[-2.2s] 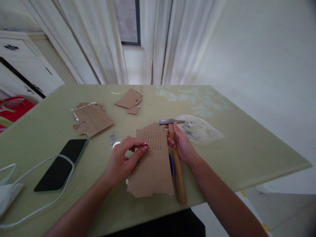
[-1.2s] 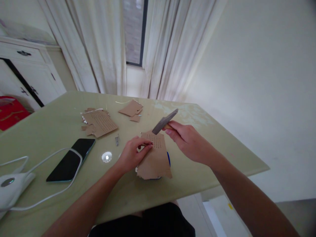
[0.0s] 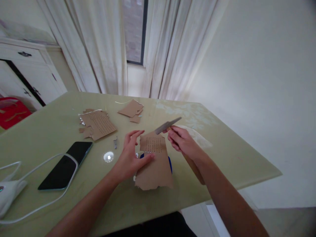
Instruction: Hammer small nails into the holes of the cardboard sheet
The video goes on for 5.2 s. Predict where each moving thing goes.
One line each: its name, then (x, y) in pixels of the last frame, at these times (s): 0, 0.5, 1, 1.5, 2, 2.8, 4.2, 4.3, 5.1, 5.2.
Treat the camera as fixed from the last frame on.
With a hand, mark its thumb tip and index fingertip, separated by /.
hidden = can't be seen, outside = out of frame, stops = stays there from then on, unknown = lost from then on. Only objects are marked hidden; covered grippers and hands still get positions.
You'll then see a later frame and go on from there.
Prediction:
wooden-handled hammer: (179, 144) (177, 153) (176, 155) (173, 155) (172, 156) (173, 156) (184, 149) (176, 136) (174, 136) (178, 132)
perforated cardboard sheet: (154, 163) (159, 167) (161, 166) stops
small metal nail: hidden hidden hidden (126, 138) (152, 134) (154, 149) (158, 152) stops
left hand: (152, 153)/(144, 132) (157, 160)/(154, 160) (120, 137)/(113, 138) (124, 138)/(122, 140) (149, 133)/(149, 136) (152, 150)/(154, 151) (156, 152)/(156, 154) (156, 152)/(156, 154) (157, 153)/(156, 158) (157, 153)/(158, 157)
right hand: (168, 130)/(164, 133) (170, 130)/(167, 129) (170, 131)/(167, 131) (168, 131)/(165, 131) (166, 132)/(165, 132) (167, 132)/(164, 132) (174, 135)/(173, 142) (172, 141)/(175, 150) (170, 140)/(168, 146) (172, 136)/(170, 143)

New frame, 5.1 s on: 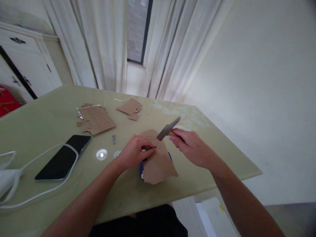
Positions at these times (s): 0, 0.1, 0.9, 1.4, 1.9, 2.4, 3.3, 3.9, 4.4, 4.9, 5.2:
wooden-handled hammer: (172, 133) (176, 129) (168, 138) (177, 149) (177, 151) (177, 152) (177, 153) (178, 153) (178, 151) (180, 136) (172, 139)
small metal nail: hidden hidden hidden hidden hidden (117, 139) (155, 147) (157, 150) stops
left hand: (155, 149)/(154, 153) (155, 148)/(155, 153) (160, 157)/(158, 144) (133, 131)/(129, 133) (114, 140)/(107, 146) (116, 138)/(111, 142) (154, 148)/(155, 147) (155, 150)/(157, 152) (157, 151)/(158, 153) stops
right hand: (169, 136)/(166, 142) (171, 133)/(168, 139) (166, 144)/(160, 145) (171, 128)/(165, 130) (170, 132)/(165, 135) (170, 133)/(164, 133) (172, 132)/(166, 133) (172, 132)/(166, 133) (173, 131)/(167, 134) (177, 138)/(176, 145) (173, 141)/(169, 143)

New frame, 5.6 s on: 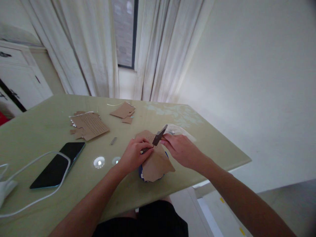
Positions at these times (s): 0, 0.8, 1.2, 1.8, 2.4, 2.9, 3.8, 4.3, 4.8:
wooden-handled hammer: (161, 137) (158, 141) (165, 133) (183, 176) (171, 177) (169, 165) (165, 151) (163, 156) (163, 156)
perforated cardboard sheet: (156, 160) (156, 160) (156, 160) (155, 160) (148, 155) (143, 153) (142, 155) (142, 155) (144, 152)
small blue plastic basket: (166, 154) (166, 154) (166, 154) (166, 154) (162, 148) (157, 146) (159, 142) stops
small metal nail: hidden hidden hidden hidden hidden hidden hidden (112, 134) (127, 141)
left hand: (152, 149)/(153, 150) (157, 156)/(155, 146) (152, 146)/(149, 140) (146, 138)/(149, 145) (148, 144)/(146, 143) (142, 138)/(140, 142) (108, 139)/(106, 142) (111, 135)/(110, 136) (135, 143)/(139, 145)
right hand: (162, 140)/(160, 141) (160, 145)/(159, 146) (162, 137)/(161, 142) (176, 166)/(179, 162) (160, 165)/(167, 159) (165, 146)/(166, 146) (160, 132)/(155, 132) (154, 134)/(151, 138) (153, 134)/(150, 139)

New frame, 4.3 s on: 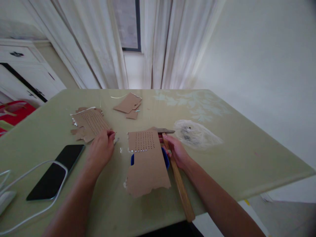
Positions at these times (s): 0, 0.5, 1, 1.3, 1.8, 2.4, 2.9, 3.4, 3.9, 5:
wooden-handled hammer: (174, 165) (175, 165) (175, 166) (175, 167) (174, 167) (173, 166) (173, 166) (173, 166) (173, 165) (161, 140)
perforated cardboard sheet: (148, 163) (147, 165) (147, 171) stops
small metal nail: (114, 134) (128, 145) (113, 130) (137, 141) (148, 150) (149, 150) (148, 151) (149, 151) (149, 151) (152, 148)
left hand: (112, 135)/(113, 135) (138, 148)/(144, 149) (111, 126)/(111, 125) (134, 140)/(135, 142) (146, 150)/(147, 152) (146, 150)/(147, 152) (146, 150)/(148, 152) (148, 150)/(148, 153) (147, 151)/(148, 153) (149, 149)/(152, 151)
right hand: (162, 135)/(159, 138) (161, 135)/(158, 140) (160, 136)/(156, 140) (159, 137)/(158, 145) (160, 137)/(159, 143) (161, 136)/(158, 142) (160, 136)/(159, 142) (161, 136)/(158, 142) (160, 136)/(159, 143) (159, 145)/(156, 148)

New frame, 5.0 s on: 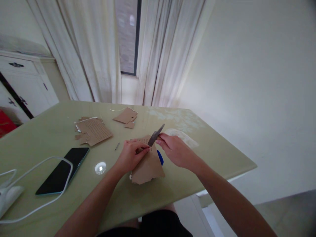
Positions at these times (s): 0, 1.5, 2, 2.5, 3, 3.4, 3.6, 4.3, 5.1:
wooden-handled hammer: (159, 137) (157, 140) (171, 155) (173, 158) (171, 160) (170, 162) stops
small metal nail: hidden hidden hidden (117, 147) (143, 145) (148, 150) stops
left hand: (147, 148)/(149, 150) (151, 156)/(150, 148) (116, 144)/(114, 145) (113, 148)/(112, 152) (139, 142)/(139, 142) (146, 149)/(147, 150) (147, 149)/(147, 151) (147, 150)/(148, 152) (148, 151)/(147, 153)
right hand: (157, 140)/(155, 143) (155, 143)/(154, 148) (162, 131)/(159, 136) (164, 135)/(160, 137) (161, 137)/(159, 138) stops

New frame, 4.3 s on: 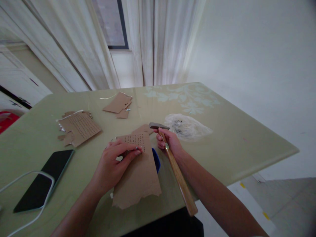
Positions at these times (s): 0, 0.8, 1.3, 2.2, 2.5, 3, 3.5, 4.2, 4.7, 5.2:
wooden-handled hammer: (172, 159) (172, 159) (173, 156) (161, 132) (156, 132) (160, 127) (151, 138) (179, 156) (172, 154) (172, 159)
left hand: (138, 149)/(140, 151) (138, 151)/(140, 153) (142, 150)/(144, 151) (143, 148)/(145, 151) (143, 149)/(145, 151) (144, 149)/(145, 151) (142, 149)/(145, 152) (143, 149)/(145, 150) (139, 148)/(140, 151) (125, 135)/(125, 140)
right hand: (158, 128)/(155, 131) (157, 128)/(155, 131) (158, 126)/(154, 130) (150, 134)/(154, 145) (146, 135)/(150, 141) (148, 133)/(152, 138) (149, 141)/(152, 144) (156, 119)/(158, 127) (159, 121)/(159, 128) (158, 124)/(156, 131)

